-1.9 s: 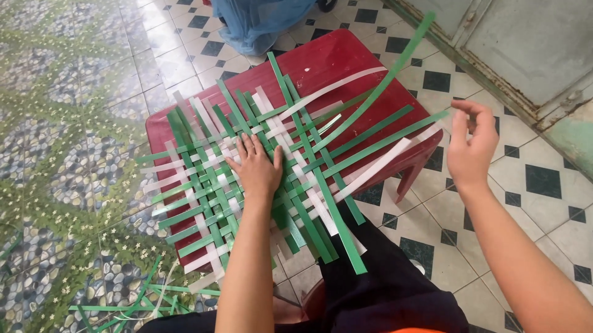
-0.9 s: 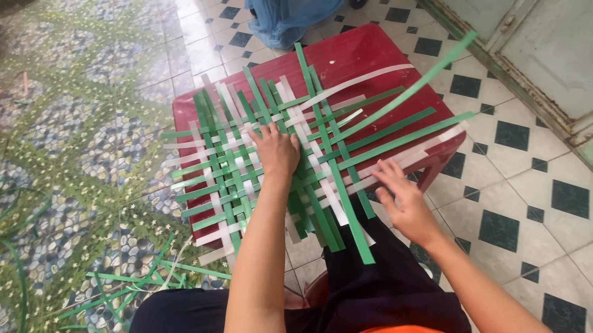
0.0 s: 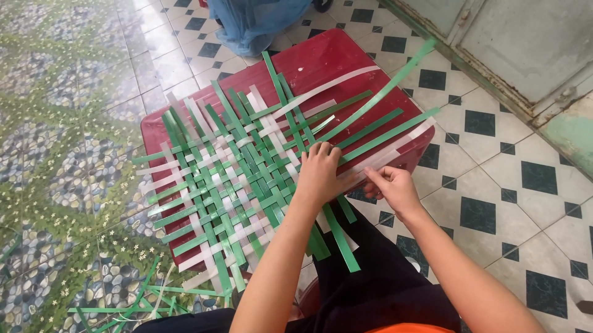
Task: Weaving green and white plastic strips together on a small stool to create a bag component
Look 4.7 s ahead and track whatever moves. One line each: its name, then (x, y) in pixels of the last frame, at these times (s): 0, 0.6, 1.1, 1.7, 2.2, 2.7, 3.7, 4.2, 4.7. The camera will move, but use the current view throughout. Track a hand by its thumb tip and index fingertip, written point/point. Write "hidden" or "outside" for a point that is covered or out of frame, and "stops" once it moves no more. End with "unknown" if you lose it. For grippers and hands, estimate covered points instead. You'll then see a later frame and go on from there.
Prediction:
green and white woven strip panel: (248, 178) (249, 177) (250, 177) (246, 181) (242, 187) (244, 189) (244, 193) (246, 186) (245, 186)
left hand: (356, 176)/(337, 159) (352, 175)/(339, 162) (345, 179)/(337, 166) (304, 213)/(288, 182) (313, 200)/(286, 174) (310, 193)/(291, 182) (303, 165)/(282, 169) (305, 156)/(281, 144) (302, 158)/(286, 152)
right hand: (365, 169)/(368, 182) (369, 167)/(366, 180) (363, 175)/(362, 187) (345, 200)/(342, 215) (339, 210)/(340, 215) (350, 237)/(356, 253) (354, 248)/(362, 265) (353, 244)/(365, 259) (351, 241)/(364, 257)

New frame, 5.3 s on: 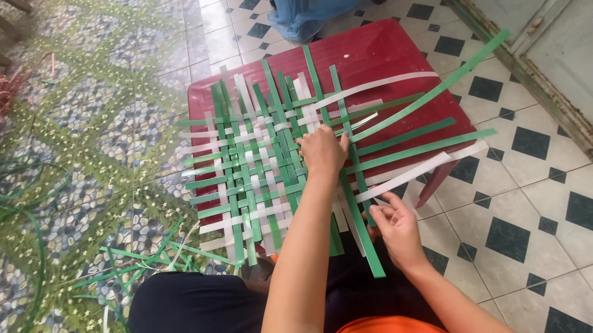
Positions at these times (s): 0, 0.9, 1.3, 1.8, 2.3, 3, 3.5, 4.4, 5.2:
green and white woven strip panel: (278, 162) (281, 160) (280, 160) (280, 157) (280, 153) (274, 152) (278, 148) stops
left hand: (344, 137)/(326, 139) (331, 130)/(325, 138) (322, 127)/(319, 131) (329, 106)/(307, 110) (325, 107)/(305, 105) (314, 170)/(292, 147) (253, 157)/(224, 151) (275, 165)/(242, 142) (306, 143)/(291, 127)
right hand: (374, 208)/(378, 194) (367, 212)/(363, 200) (363, 210)/(361, 193) (366, 212)/(366, 198) (367, 204)/(368, 191) (371, 182)/(368, 170) (346, 119)/(346, 114) (299, 147)/(308, 106) (298, 123)/(317, 100)

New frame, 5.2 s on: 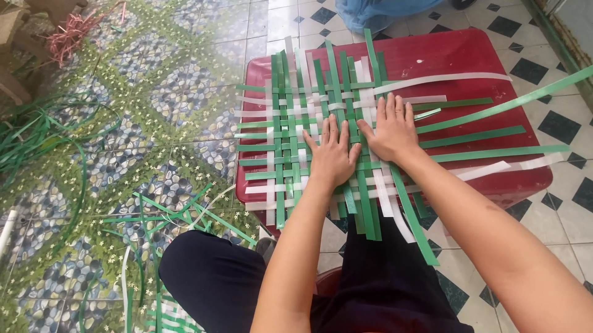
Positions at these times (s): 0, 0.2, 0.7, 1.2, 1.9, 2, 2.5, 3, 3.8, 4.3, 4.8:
left hand: (360, 143)/(347, 123) (363, 146)/(347, 124) (366, 146)/(346, 123) (365, 147)/(347, 123) (366, 147)/(346, 123) (366, 148)/(348, 123) (365, 148)/(348, 123) (365, 148)/(347, 124) (365, 151)/(351, 126) stops
right hand: (357, 121)/(382, 101) (358, 118)/(385, 100) (414, 95)/(419, 77) (401, 98)/(404, 90) (397, 99)/(399, 83) (396, 99)/(398, 84) (356, 95)/(351, 81) (354, 93)/(353, 86) (305, 109)/(297, 71) (342, 96)/(344, 75) (348, 111)/(371, 89)

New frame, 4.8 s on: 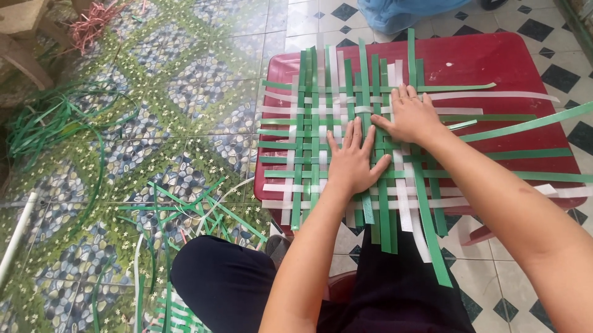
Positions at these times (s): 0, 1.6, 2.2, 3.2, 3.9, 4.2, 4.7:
green and white woven strip panel: (359, 148) (356, 151) (355, 151) (350, 155) stops
translucent white plastic strip: hidden hidden hidden (409, 154) (457, 225) (452, 230) (460, 241)
right hand: (370, 114)/(394, 91) (367, 176)/(377, 149) (365, 177)/(375, 145) (371, 176)/(342, 177) (386, 247)/(374, 245) (409, 242)/(391, 240) (426, 270)/(403, 280)

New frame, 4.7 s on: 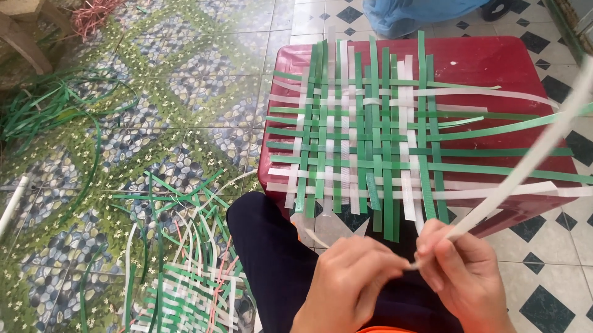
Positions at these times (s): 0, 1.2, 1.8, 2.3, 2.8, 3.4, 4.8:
translucent white plastic strip: (482, 211) (589, 278) (453, 138) stops
left hand: (395, 264)/(406, 268) (381, 176)/(374, 169) (391, 129)/(370, 118) (382, 127)/(379, 122) (385, 122)/(381, 122) (381, 107)/(376, 104) (368, 125)/(359, 120)
right hand: (443, 243)/(420, 254) (583, 182)/(566, 191) (438, 134)/(438, 131) (434, 133)/(431, 140) (434, 137)/(434, 131) stops

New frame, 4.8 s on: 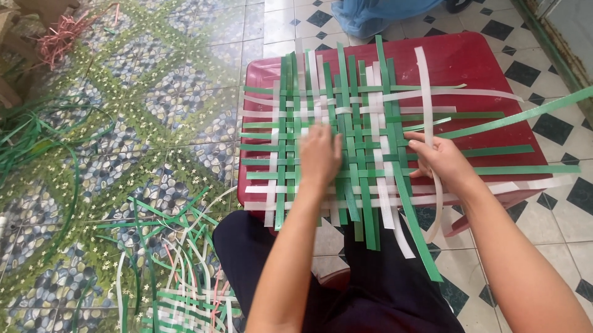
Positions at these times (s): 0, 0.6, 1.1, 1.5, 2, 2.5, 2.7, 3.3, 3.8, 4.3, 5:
green and white woven strip panel: (338, 144) (340, 146) (341, 147) (340, 148) (340, 147) (339, 148) (340, 149) (339, 151) (327, 159) stops
translucent white plastic strip: (429, 143) (432, 144) (433, 143) (433, 145) (430, 147) (432, 144) (431, 147) (480, 152) (490, 191) (462, 199) (464, 240)
left hand: (343, 136)/(334, 131) (330, 146)/(305, 129) (330, 148)/(306, 130) (331, 148)/(307, 130) (330, 149)/(307, 131) (331, 149)/(307, 131) (330, 150)/(306, 131) (328, 151)/(304, 130) (366, 176)/(358, 150) (409, 219)/(403, 196) (395, 188)/(403, 193)
right hand: (409, 146)/(406, 135) (410, 143)/(407, 134) (413, 137)/(406, 141) (417, 133)/(405, 145) (412, 138)/(403, 143) (420, 129)/(402, 142) (417, 134)/(403, 142) (482, 142)/(450, 157) (503, 256)/(480, 257) (478, 270)/(467, 273) (482, 280)/(474, 294)

